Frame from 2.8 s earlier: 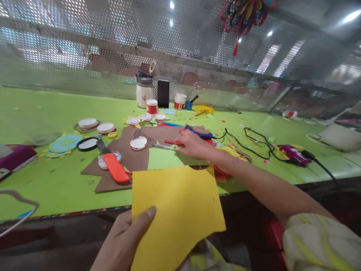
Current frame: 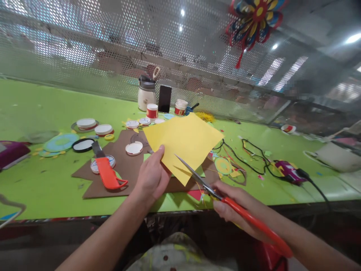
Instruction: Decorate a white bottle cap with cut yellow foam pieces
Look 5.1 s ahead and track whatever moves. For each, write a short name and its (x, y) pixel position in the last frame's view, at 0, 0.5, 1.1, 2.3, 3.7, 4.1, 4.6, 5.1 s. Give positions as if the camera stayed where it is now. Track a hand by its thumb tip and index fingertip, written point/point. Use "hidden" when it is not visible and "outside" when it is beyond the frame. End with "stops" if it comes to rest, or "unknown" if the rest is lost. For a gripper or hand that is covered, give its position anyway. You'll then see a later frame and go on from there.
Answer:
yellow foam sheet: (183, 143) (159, 142) (180, 152) (183, 164) (183, 166) (184, 167) (185, 149) (184, 153)
large red-handled scissors: (231, 205) (239, 201) hidden (226, 186) stops
left hand: (164, 146)/(172, 139) (147, 144)/(148, 135) (164, 151)/(170, 145) (160, 156)/(167, 151) (175, 167)/(173, 164) (176, 171)/(173, 178) (171, 162)/(168, 167) (173, 167)/(170, 171)
right hand: (210, 204)/(205, 202) (220, 203)/(219, 191) (204, 174)/(189, 164) (197, 159)/(206, 163) (174, 154)/(176, 156) (175, 154)/(178, 157) (196, 164)/(197, 171) (187, 171)/(181, 165)

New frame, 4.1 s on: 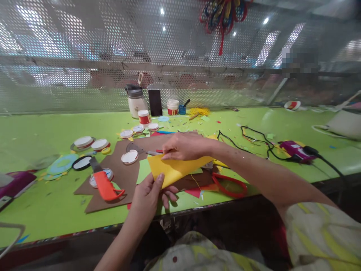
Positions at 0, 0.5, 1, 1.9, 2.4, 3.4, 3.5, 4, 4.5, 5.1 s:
yellow foam sheet: (176, 168) (174, 150) (175, 155) (181, 147) (175, 152) (178, 148) (176, 148) (183, 148) (181, 148) (167, 155)
left hand: (167, 174)/(167, 181) (161, 166)/(161, 171) (164, 170)/(164, 174) (167, 176)/(169, 187) (162, 173)/(162, 186) (176, 181)/(176, 180) (175, 181)/(175, 181) (177, 179)/(176, 183) (169, 177)/(170, 178) (158, 174)/(160, 172)
right hand: (165, 158)/(170, 159) (184, 164)/(188, 171) (180, 171)/(174, 167) (168, 166)/(170, 192) (230, 119)/(218, 129) (175, 170)/(178, 172) (184, 158)/(189, 163) (214, 133)/(216, 136) (218, 133)/(212, 141) (176, 165)/(177, 167)

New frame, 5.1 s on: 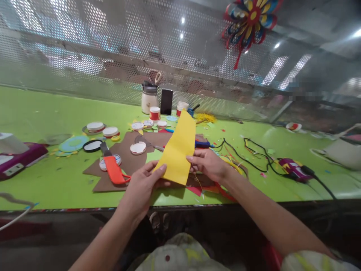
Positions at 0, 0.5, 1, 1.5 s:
yellow foam sheet: (179, 149) (183, 160) (184, 160) (189, 178)
white cap with yellow petals: (138, 126) (162, 133) (181, 140) (186, 143)
left hand: (169, 165)/(170, 164) (173, 171)/(170, 173) (168, 178)/(173, 178) (168, 193)/(176, 199)
right hand: (187, 159)/(186, 162) (188, 169)/(184, 159) (181, 187)/(177, 184) (204, 144)/(199, 141)

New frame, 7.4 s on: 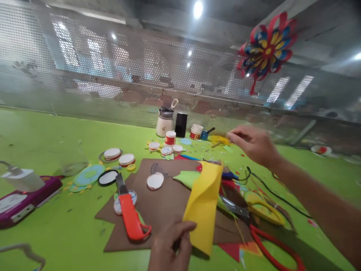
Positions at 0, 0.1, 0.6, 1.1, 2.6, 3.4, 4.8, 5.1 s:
yellow foam sheet: hidden (198, 196) (194, 130) (212, 175) (195, 197) (192, 188) stops
light green sheet: (188, 179) (188, 179) (203, 186) (180, 191) stops
right hand: (228, 136)/(227, 139) (239, 156)/(237, 160) (205, 201)/(202, 197) (207, 235)/(198, 228) (211, 214)/(208, 213) (216, 214)/(218, 221) (209, 211)/(213, 213) (211, 210)/(216, 214)

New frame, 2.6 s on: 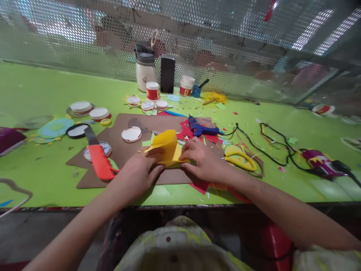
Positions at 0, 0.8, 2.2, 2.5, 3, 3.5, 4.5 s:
yellow foam sheet: (168, 149) (164, 141) stops
right hand: (181, 163)/(179, 162) (185, 163)/(187, 168) (180, 161)/(184, 162) (181, 160)/(186, 163) (182, 158)/(186, 162) (184, 157)/(184, 157) (185, 170)/(182, 166)

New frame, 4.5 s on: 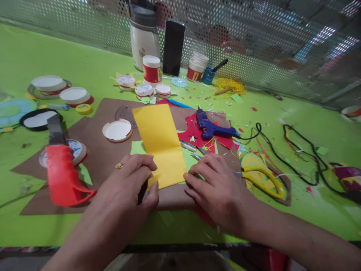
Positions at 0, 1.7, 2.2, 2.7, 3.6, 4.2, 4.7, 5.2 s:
yellow foam sheet: (160, 145) (165, 145) (186, 176) (184, 176) (165, 148) (169, 148) (174, 147) (175, 150)
left hand: (156, 182)/(152, 187) (169, 210)/(171, 187) (163, 217)/(159, 191) (155, 219)/(155, 193) (159, 189)/(155, 185) (161, 184)/(156, 178) (161, 180)/(164, 171) (142, 190)/(158, 159)
right hand: (189, 189)/(184, 181) (191, 199)/(176, 184) (194, 197)/(176, 187) (201, 193)/(186, 189) (193, 160)/(183, 156) (189, 173)/(179, 158) (190, 180)/(174, 164) (193, 183)/(175, 168)

